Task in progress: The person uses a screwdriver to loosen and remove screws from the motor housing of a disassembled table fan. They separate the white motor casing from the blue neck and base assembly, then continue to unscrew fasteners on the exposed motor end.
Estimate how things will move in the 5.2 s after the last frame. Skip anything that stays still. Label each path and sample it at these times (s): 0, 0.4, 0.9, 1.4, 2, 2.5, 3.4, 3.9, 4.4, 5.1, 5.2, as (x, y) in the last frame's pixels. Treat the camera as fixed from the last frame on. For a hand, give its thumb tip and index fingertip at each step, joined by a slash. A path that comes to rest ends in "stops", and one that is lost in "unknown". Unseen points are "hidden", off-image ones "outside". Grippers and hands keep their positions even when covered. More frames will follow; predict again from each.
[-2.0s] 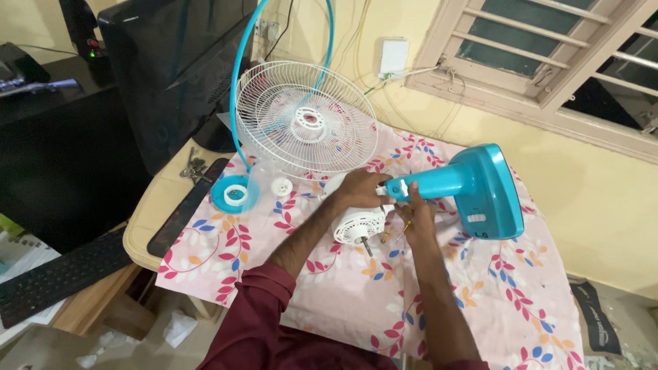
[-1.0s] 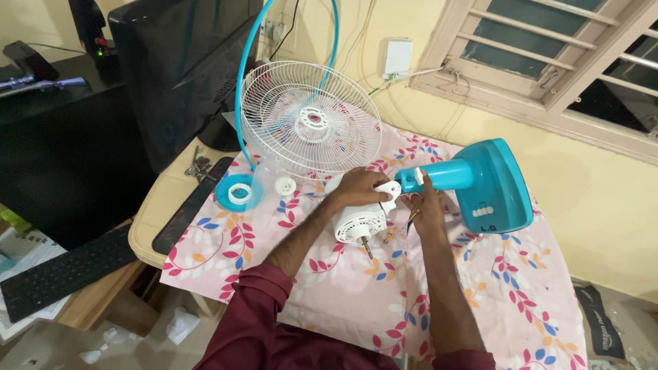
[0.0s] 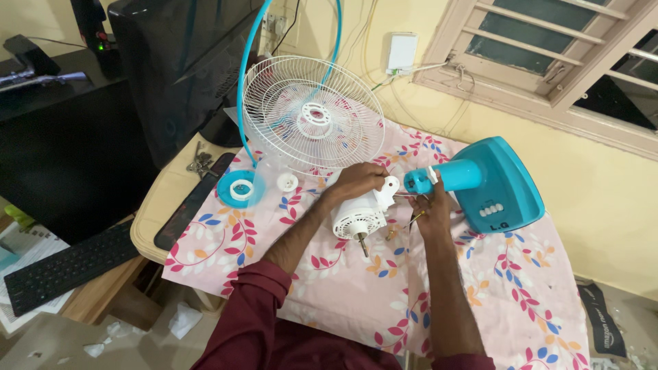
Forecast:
white fan motor housing: (358, 210) (357, 210) (360, 210) (361, 211) (362, 211) (363, 212) (362, 206) (358, 204) (361, 199) stops
left hand: (382, 185)/(387, 182) (387, 190)/(392, 183) (391, 196)/(396, 187) (390, 196)/(398, 186) (392, 196)/(397, 187) (391, 188)/(397, 178) (365, 180)/(361, 164) (362, 190)/(328, 191) (366, 200)/(337, 170) (366, 203)/(341, 170) (364, 198)/(336, 171)
right hand: (440, 175)/(427, 176) (425, 180)/(423, 180) (423, 188)/(424, 191) (449, 200)/(448, 201) (442, 204)/(437, 201) (425, 196)/(424, 185) (407, 196)/(403, 198) (405, 194)/(403, 199) (414, 193)/(411, 201) (416, 196)/(411, 198) (427, 197)/(421, 197)

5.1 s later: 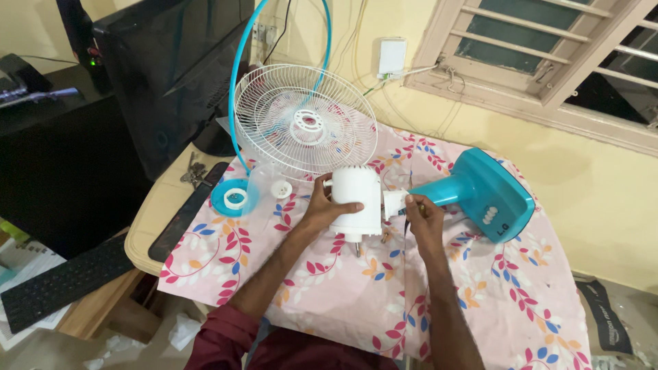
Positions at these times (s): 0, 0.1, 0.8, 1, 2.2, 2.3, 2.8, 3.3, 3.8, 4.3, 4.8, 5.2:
yellow-handled screwdriver: hidden hidden hidden (424, 215) (429, 217) (429, 218) (430, 218) (427, 216) (424, 214) (422, 213) (412, 210) (409, 205)
left hand: (360, 208)/(335, 175) (358, 202)/(329, 176) (356, 204)/(329, 177) (359, 203)/(330, 175) (360, 202)/(329, 170) (359, 202)/(329, 171) (360, 202)/(331, 170) (361, 202)/(331, 169) (362, 199)/(332, 177) (364, 201)/(322, 180) (366, 203)/(319, 178) (366, 204)/(324, 171)
right hand: (409, 198)/(405, 201) (420, 199)/(416, 200) (430, 195)/(425, 194) (437, 194)/(431, 193) (435, 193)/(426, 198) (436, 194)/(428, 198) (436, 197)/(434, 201) (427, 196)/(422, 214) (409, 199)/(405, 197) (406, 213)/(406, 191) (396, 201)/(396, 191) (396, 197)/(392, 189)

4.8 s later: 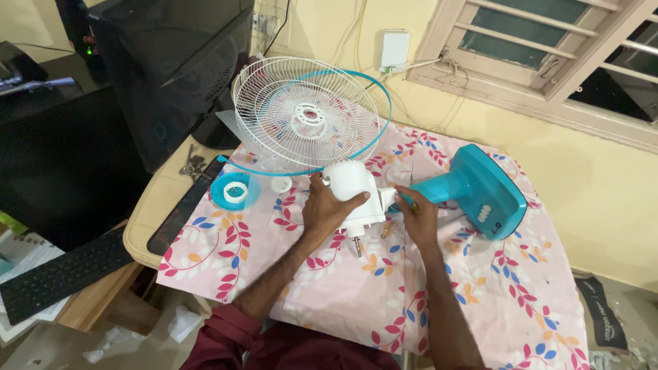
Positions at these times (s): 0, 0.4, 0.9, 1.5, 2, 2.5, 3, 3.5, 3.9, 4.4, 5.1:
blue fan base and neck: (478, 190) (478, 190) (478, 190) (478, 190) (478, 190) (482, 189) (483, 179) (485, 178) (484, 178) (481, 180) (477, 182)
yellow-handled screwdriver: (413, 206) (410, 201) (425, 204) (422, 207) (430, 207) (429, 215) (429, 222) (427, 220) (429, 224) (420, 226) (406, 231)
left hand: (367, 198)/(320, 172) (367, 199)/(325, 166) (365, 203)/(331, 168) (355, 196)/(323, 172) (354, 196)/(322, 172) (355, 195)/(323, 172) (352, 196)/(324, 174) (353, 196)/(324, 175) stops
right hand: (397, 197)/(398, 186) (397, 193)/(393, 185) (403, 198)/(405, 185) (403, 199)/(400, 196) (412, 203)/(421, 200) (428, 191)/(432, 195) (450, 187)/(444, 187) (448, 186)/(442, 186) (444, 185)/(441, 190) (433, 188)/(431, 195) (388, 242)/(385, 231)

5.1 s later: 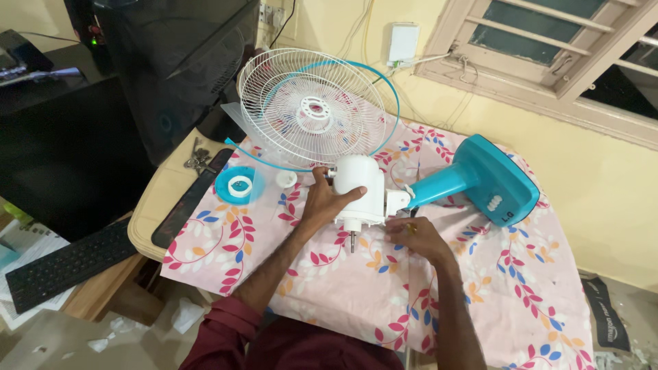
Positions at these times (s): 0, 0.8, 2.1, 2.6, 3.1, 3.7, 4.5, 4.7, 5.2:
white fan motor housing: (359, 191) (359, 191) (358, 191) (358, 191) (361, 198) (379, 194) stops
yellow-handled screwdriver: (411, 228) hidden hidden (421, 210) (424, 210) (428, 209) (417, 210) (408, 205) (407, 206)
left hand: (363, 192)/(327, 169) (363, 191)/(328, 169) (363, 191)/(328, 169) (363, 192)/(328, 169) (367, 192)/(332, 173) (385, 197)/(363, 166) (378, 195)/(359, 173) (375, 196)/(358, 174) (369, 205)/(363, 190)
right hand: (392, 239)/(390, 228) (457, 231)/(457, 226) (468, 245)/(476, 229) (399, 205)/(402, 193) (408, 196)/(401, 203) (421, 195)/(417, 203) (436, 192)/(433, 184) (426, 190)/(422, 181) (423, 193)/(419, 184)

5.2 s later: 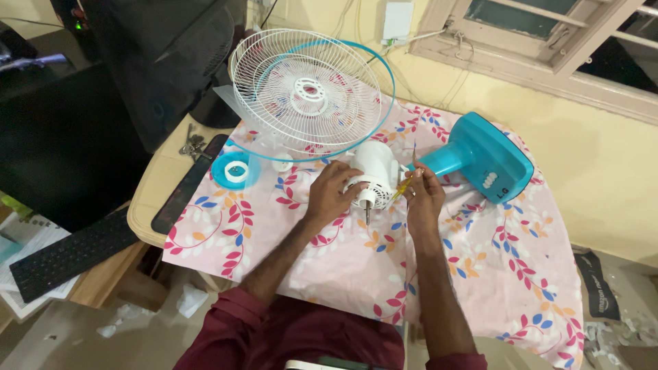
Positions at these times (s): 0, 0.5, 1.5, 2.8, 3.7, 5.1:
yellow-handled screwdriver: (403, 187) (424, 183) (419, 196) (409, 214) (407, 223) hidden
left hand: (365, 187)/(359, 173) (366, 187)/(371, 177) (389, 195)/(392, 176) (385, 198)/(390, 177) (385, 203)/(391, 180) (386, 205)/(394, 180)
right hand: (419, 173)/(415, 166) (449, 170)/(447, 164) (435, 195)/(445, 192) (407, 222)/(414, 213) (400, 220)/(405, 209) (408, 204)/(410, 205)

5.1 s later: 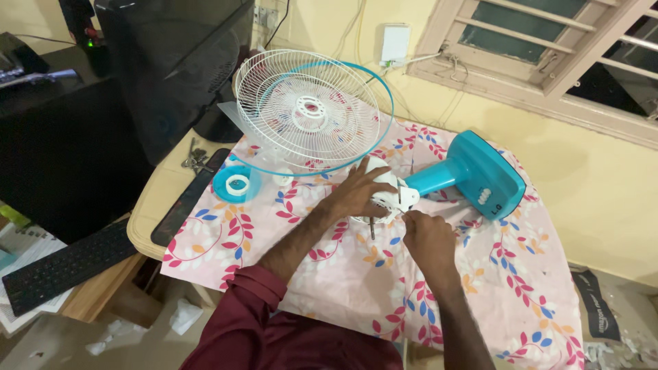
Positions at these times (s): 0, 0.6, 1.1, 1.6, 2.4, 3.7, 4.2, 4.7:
yellow-handled screwdriver: hidden (422, 197) (421, 191) (403, 226) (396, 232) (411, 220) (418, 222) (418, 235)
left hand: (385, 218)/(393, 194) (383, 217)/(395, 196) (385, 218)/(395, 202) (384, 218)/(395, 203) (379, 216)/(387, 201) (369, 188)/(366, 182) (376, 232)/(379, 167) (380, 208)/(382, 167)
right hand: (407, 217)/(409, 218) (408, 205)/(413, 206) (413, 200)/(418, 202) (395, 226)/(404, 226) (391, 232)/(396, 223) (399, 207)/(402, 201) (406, 205)/(403, 204) (399, 233)/(415, 225)

